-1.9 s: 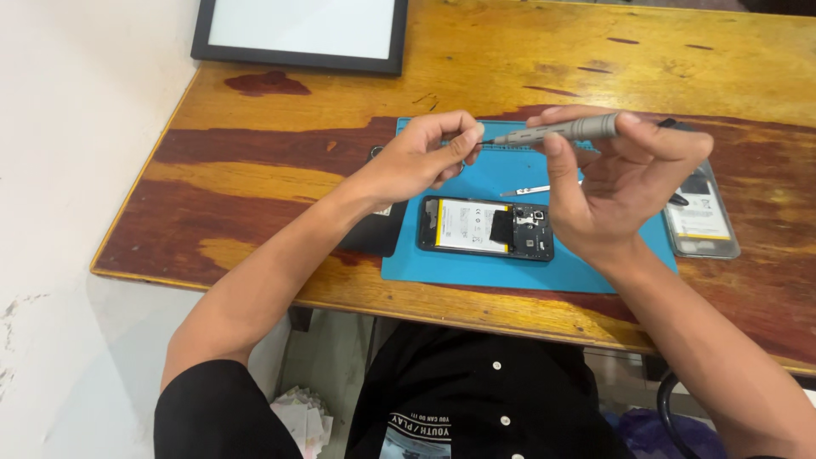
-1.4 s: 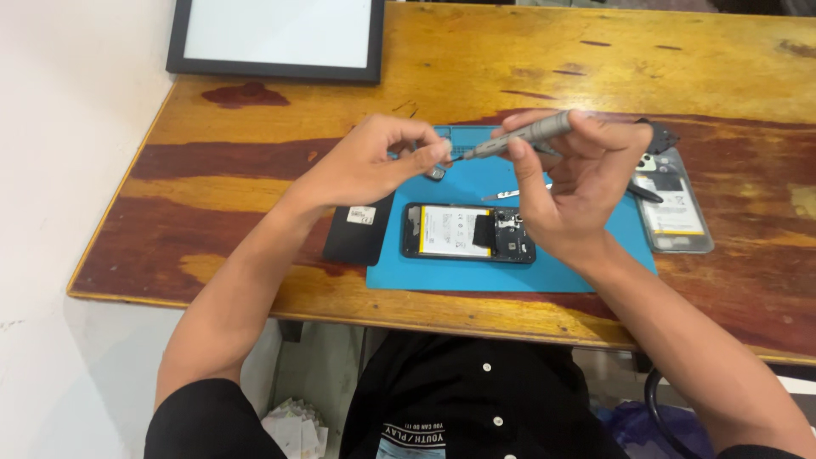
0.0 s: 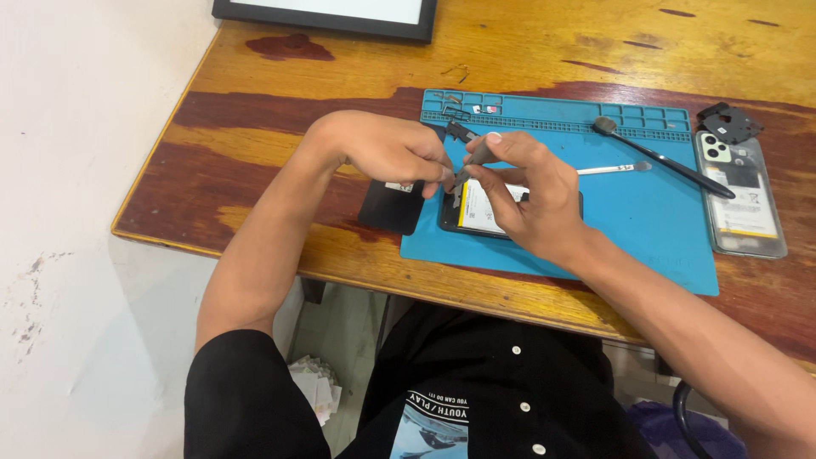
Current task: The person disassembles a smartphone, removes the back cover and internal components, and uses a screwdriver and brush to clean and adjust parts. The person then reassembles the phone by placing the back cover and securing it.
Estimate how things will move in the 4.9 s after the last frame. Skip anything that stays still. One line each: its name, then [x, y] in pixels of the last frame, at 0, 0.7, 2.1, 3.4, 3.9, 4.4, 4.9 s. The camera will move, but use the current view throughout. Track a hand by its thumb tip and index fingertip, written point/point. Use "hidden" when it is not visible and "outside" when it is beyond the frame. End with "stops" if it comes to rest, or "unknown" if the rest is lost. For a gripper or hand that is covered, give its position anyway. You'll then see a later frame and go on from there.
silver precision screwdriver: [474, 161] [458, 160] [458, 171] [570, 129] [560, 129] [559, 136] [584, 110]
left hand: [448, 179]/[423, 199] [433, 138]/[441, 153] [472, 140]/[477, 118] [488, 144]/[475, 132] [529, 125]/[534, 129] stops
right hand: [472, 169]/[487, 134] [462, 171]/[466, 140] [455, 186]/[463, 158] [565, 151]/[567, 140] [543, 146]/[547, 135] [538, 145]/[538, 132] [533, 134]/[560, 126]

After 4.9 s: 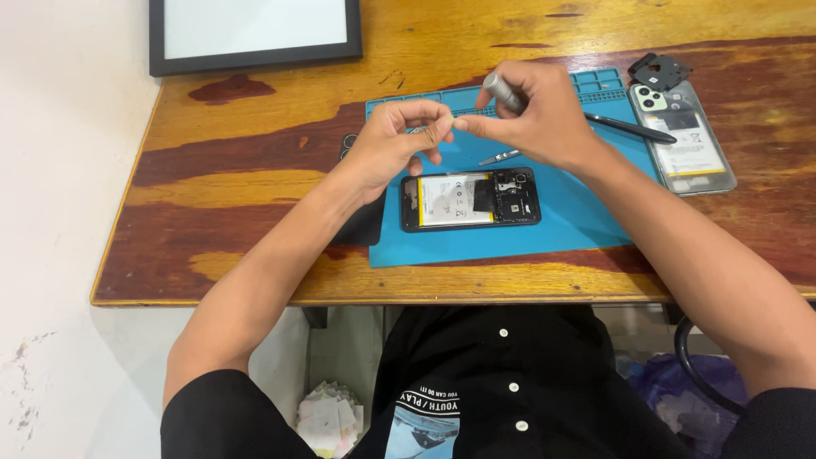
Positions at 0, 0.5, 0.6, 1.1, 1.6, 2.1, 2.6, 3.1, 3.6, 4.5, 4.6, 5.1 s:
silver precision screwdriver: [505, 93] [501, 71] [496, 65] [476, 87] [475, 94] [474, 93] [473, 96] [479, 92] [493, 80] [441, 143] [436, 150] [429, 161]
left hand: [454, 118]/[460, 124] [425, 80]/[433, 98] [418, 73]/[428, 94] [419, 71]/[429, 92] [421, 73]/[428, 93] [420, 72]/[427, 95] [422, 78]/[427, 95] [424, 79]/[432, 94] [442, 102]/[440, 108] [422, 196]/[412, 193] [425, 186]/[414, 205] [419, 147]/[415, 207]
right hand: [464, 126]/[488, 112] [481, 79]/[486, 72] [491, 72]/[490, 61] [484, 88]/[482, 76] [481, 97]/[479, 85] [480, 97]/[481, 83] [479, 98]/[479, 87] [483, 92]/[485, 79] [488, 77]/[509, 58] [438, 154]/[449, 106] [435, 159]/[444, 111] [430, 173]/[432, 129]

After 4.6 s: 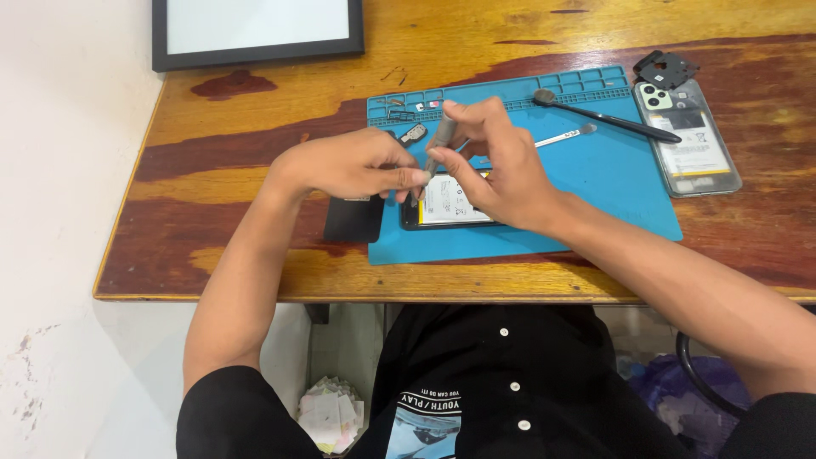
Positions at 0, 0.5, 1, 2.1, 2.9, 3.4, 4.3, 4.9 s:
silver precision screwdriver: [437, 145] [430, 157] [427, 159] [416, 181] [417, 186] [416, 188] [532, 17] [589, 36]
opened smartphone with exposed battery: [464, 201] [464, 201] [464, 201] [464, 201] [464, 201] [464, 201] [464, 201] [498, 200]
left hand: [426, 182]/[414, 201] [420, 142]/[415, 203] [426, 142]/[413, 203] [403, 87]/[409, 150] [408, 101]/[400, 144] [408, 167]/[397, 150] [455, 223]/[458, 169] [472, 241]/[462, 171]
right hand: [436, 154]/[446, 105] [431, 168]/[433, 124] [431, 171]/[427, 125] [427, 173]/[439, 167] [420, 180]/[433, 168] [417, 202]/[426, 172] [535, 35]/outside [570, 55]/[572, 3]

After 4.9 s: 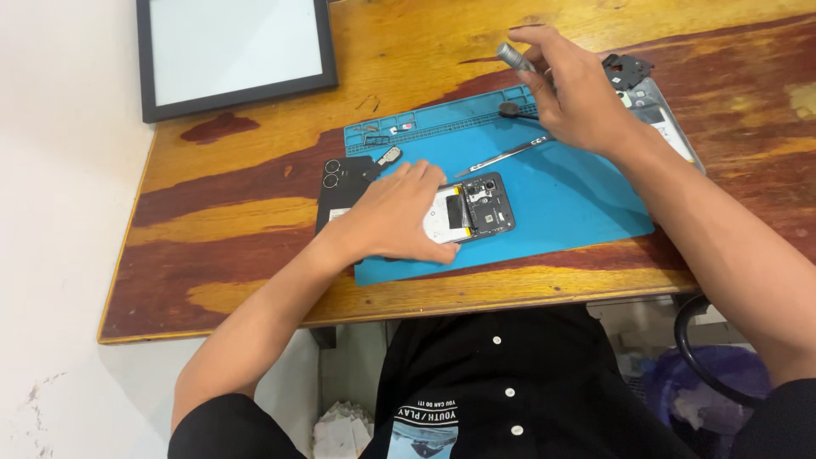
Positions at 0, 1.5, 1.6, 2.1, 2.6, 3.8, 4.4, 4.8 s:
silver precision screwdriver: [516, 59] [478, 185] stops
opened smartphone with exposed battery: [453, 214] [237, 109] [239, 110] [271, 107] [429, 239] [422, 227] [402, 208] [431, 249]
black phone back cover: [343, 199] [365, 232] [367, 227] [447, 127] [481, 75] [504, 80] stops
left hand: [452, 251]/[436, 187] [149, 61]/[275, 29] [153, 57]/[276, 28] [298, 49]/[314, 51] [442, 289]/[453, 210] [427, 277]/[442, 204] [408, 251]/[416, 183] [427, 293]/[457, 220]
right hand: [517, 71]/[509, 27] [380, 296]/[375, 251] [397, 283]/[378, 253] [485, 92]/[485, 86] [507, 56]/[528, 52] [525, 36]/[540, 25] [529, 42]/[543, 34] [526, 41]/[539, 34]

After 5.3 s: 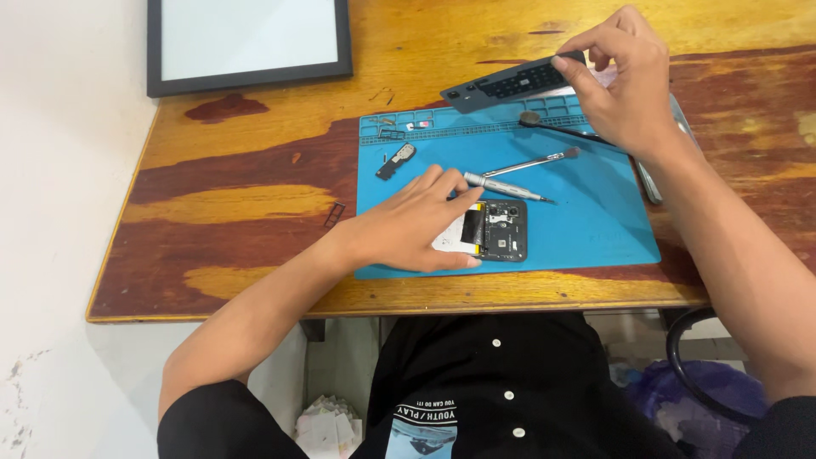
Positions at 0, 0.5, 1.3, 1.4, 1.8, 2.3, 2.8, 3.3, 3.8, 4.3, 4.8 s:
black phone back cover: [513, 83] [419, 121] [355, 120] [360, 122] [394, 139] [400, 145] [413, 162] [410, 161] [417, 169] [408, 161] [411, 163]
black cleaning brush: [578, 134] [578, 134] [562, 121] [568, 101] [480, 153] [471, 141] [472, 154] [491, 147] [500, 142] [485, 179] [479, 173]
left hand: [471, 270]/[479, 191] [413, 111]/[411, 75] [278, 44]/[391, 47] [283, 45]/[392, 43] [322, 64]/[420, 50] [350, 72]/[422, 58] [377, 89]/[445, 84] [354, 82]/[442, 81] [373, 88]/[452, 91] [353, 81]/[433, 75] [353, 87]/[440, 84]
right hand: [558, 57]/[569, 50] [472, 187]/[472, 174] [561, 129]/[564, 118] [558, 107]/[563, 97] [492, 165]/[475, 143] [513, 155]/[476, 132] [509, 167]/[466, 152] [506, 157]/[496, 136] [505, 155]/[509, 153] [492, 175]/[502, 176] [483, 180]/[491, 177]

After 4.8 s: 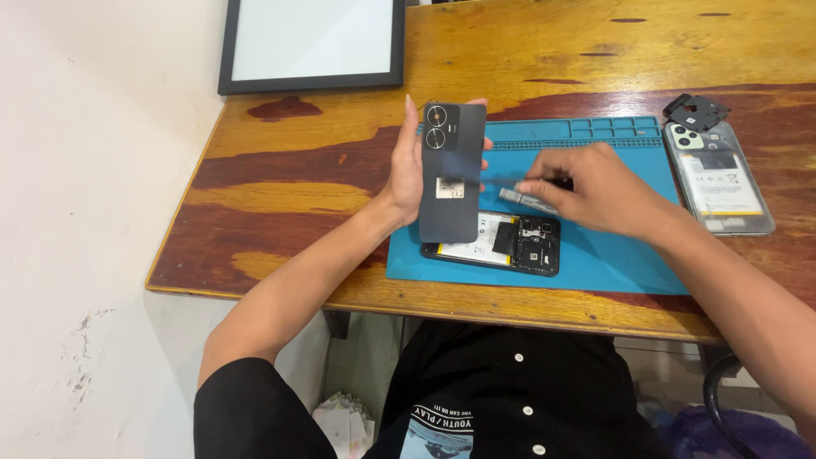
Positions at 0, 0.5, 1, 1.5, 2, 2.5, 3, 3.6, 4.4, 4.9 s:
black phone back cover: [451, 172] [453, 172] [452, 173] [451, 176] [456, 178] [462, 185] stops
black cleaning brush: [519, 184] [501, 187] [523, 198] [511, 217] [518, 216] [510, 221] [488, 223] [495, 225] [525, 205] [532, 195]
left hand: [404, 96]/[487, 98] [404, 102]/[487, 99] [402, 100]/[482, 101] [418, 97]/[495, 116] [431, 103]/[505, 123] [456, 122]/[517, 138] [463, 125]/[515, 139] [458, 120]/[512, 135] [448, 119]/[512, 139] [438, 115]/[520, 144]
right hand: [521, 194]/[529, 192] [506, 204]/[518, 201] [504, 204]/[521, 202] [514, 221]/[518, 210] [526, 226]/[502, 213] [527, 228]/[494, 213] [522, 230]/[490, 221] [520, 231]/[495, 223] [546, 217]/[525, 208] [543, 214]/[520, 204]

